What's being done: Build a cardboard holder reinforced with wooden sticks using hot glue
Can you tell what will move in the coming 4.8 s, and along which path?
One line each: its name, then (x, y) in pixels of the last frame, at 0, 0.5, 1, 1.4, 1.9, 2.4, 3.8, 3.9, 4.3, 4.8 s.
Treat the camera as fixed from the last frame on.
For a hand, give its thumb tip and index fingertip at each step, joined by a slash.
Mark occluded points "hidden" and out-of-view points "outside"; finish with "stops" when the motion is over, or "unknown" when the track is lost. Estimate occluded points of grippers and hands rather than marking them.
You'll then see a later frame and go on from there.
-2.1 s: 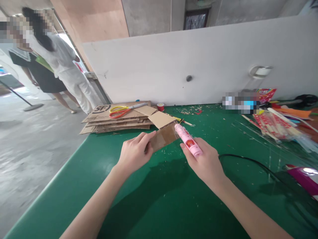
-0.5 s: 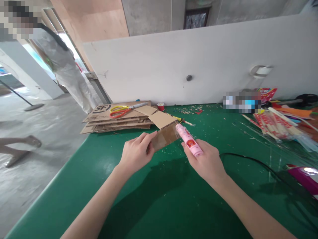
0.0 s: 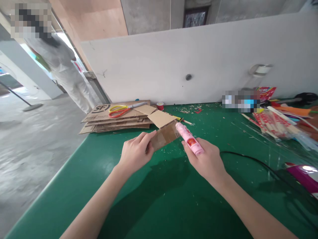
folded cardboard holder: (163, 129) (163, 129) (163, 128) (162, 128) (162, 128) (165, 131) (178, 137) (179, 138) (180, 145) (179, 147)
pink hot glue gun: (189, 139) (183, 144) (178, 149) (177, 149) (176, 150) (194, 142) (200, 139) stops
left hand: (148, 143)/(154, 133) (150, 143)/(155, 133) (150, 144)/(155, 134) (150, 145)/(154, 135) (150, 145)/(155, 135) (153, 145)/(156, 136) (169, 169)/(172, 160) (168, 167)/(173, 161) (178, 168)/(179, 156) (178, 166)/(176, 155)
right hand: (185, 145)/(191, 152) (182, 150)/(187, 156) (178, 154)/(184, 159) (177, 154)/(183, 159) (175, 155)/(183, 161) (187, 147)/(195, 156) unknown

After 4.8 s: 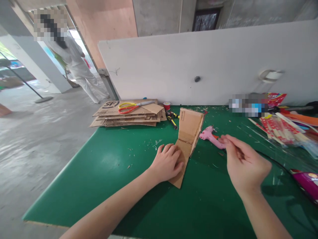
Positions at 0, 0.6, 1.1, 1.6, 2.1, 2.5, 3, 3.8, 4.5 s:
folded cardboard holder: (186, 145) (186, 144) (186, 141) (179, 137) stops
left hand: (184, 162)/(182, 153) (183, 161)/(181, 152) (186, 159)/(183, 150) (183, 155)/(180, 146) (183, 154)/(181, 147) (183, 154)/(181, 146) (183, 155)/(181, 145) (183, 155)/(181, 145) (180, 154)/(179, 146)
right hand: (226, 144)/(225, 136) (190, 153)/(193, 153) (193, 143)/(196, 154) (185, 138)/(188, 146) (185, 137)/(188, 145) (185, 138)/(187, 145) (183, 137)/(185, 145) (186, 146)/(187, 146) (238, 119)/(235, 119)

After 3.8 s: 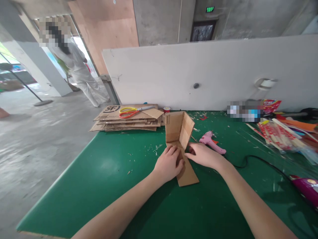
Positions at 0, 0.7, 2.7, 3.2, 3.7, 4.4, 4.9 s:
translucent blue glue stick: hidden hidden hidden hidden (228, 177) (185, 154) (194, 149)
left hand: (183, 160)/(181, 150) (180, 159)/(179, 151) (180, 158)/(178, 153) (179, 159)/(178, 154) (189, 162)/(193, 153) (183, 158)/(185, 166) (191, 156)/(195, 164)
right hand: (186, 151)/(187, 152) (236, 125)/(233, 125) unknown

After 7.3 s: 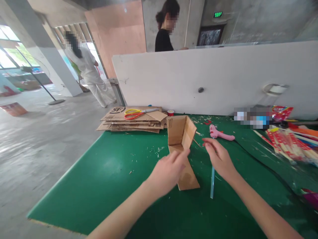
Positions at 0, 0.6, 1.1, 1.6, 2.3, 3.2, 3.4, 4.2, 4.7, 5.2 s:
folded cardboard holder: (181, 145) (181, 150) (181, 149) (182, 147) (177, 136) (180, 141) (174, 144) (151, 149) (153, 162) (151, 170)
left hand: (182, 165)/(189, 151) (168, 145)/(173, 141) (169, 139)/(170, 145) (173, 134)/(172, 134) (164, 123)/(163, 123) (161, 154)/(166, 147) (153, 141)/(160, 143) (139, 146)/(148, 131) (139, 157)/(152, 139) (131, 163)/(148, 140)
right hand: (206, 143)/(202, 140) (189, 159)/(185, 151) (188, 159)/(185, 150) (208, 160)/(206, 157) (196, 155)/(190, 158) (205, 147)/(205, 143) (200, 150)/(200, 146) (183, 160)/(181, 143) (187, 143)/(182, 145) (218, 117)/(218, 118)

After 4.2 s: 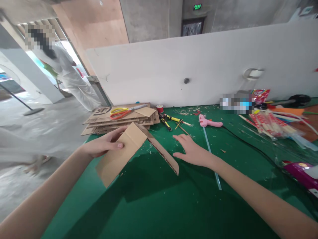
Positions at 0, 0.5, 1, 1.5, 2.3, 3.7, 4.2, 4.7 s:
folded cardboard holder: (137, 146) (140, 160) (139, 168) (136, 177) (126, 172) (145, 148) stops
left hand: (123, 144)/(133, 128) (123, 157)/(138, 135) (116, 165)/(134, 138) (106, 170)/(132, 138) (106, 163)/(126, 140) (125, 119)/(123, 114) (124, 119)/(118, 113) (118, 113)/(118, 111)
right hand: (174, 153)/(171, 136) (174, 134)/(170, 137) (203, 104)/(204, 105) (158, 162)/(150, 162) (248, 100)/(240, 95) (207, 141)/(199, 132) (200, 143)/(193, 136) (197, 146)/(190, 140)

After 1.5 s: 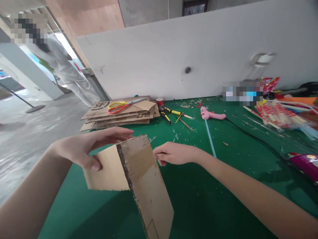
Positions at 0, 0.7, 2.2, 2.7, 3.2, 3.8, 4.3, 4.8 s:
folded cardboard holder: (133, 173) (124, 167) (144, 143) stops
red and yellow scissors: (125, 105) (125, 105) (125, 105) (125, 105) (120, 103) (134, 82) (175, 118) (193, 123)
left hand: (101, 167)/(129, 132) (102, 158)/(123, 135) (123, 113)/(120, 108) (122, 114)/(116, 107) (115, 107)/(116, 105) (130, 91)/(126, 88) (175, 135)/(175, 138) (205, 165)/(196, 153)
right hand: (157, 156)/(149, 156) (256, 88)/(247, 83) (209, 134)/(201, 124) (202, 136)/(194, 129) (199, 140)/(191, 133) (187, 144)/(172, 129) (175, 139)/(178, 134) (184, 132)/(189, 132)

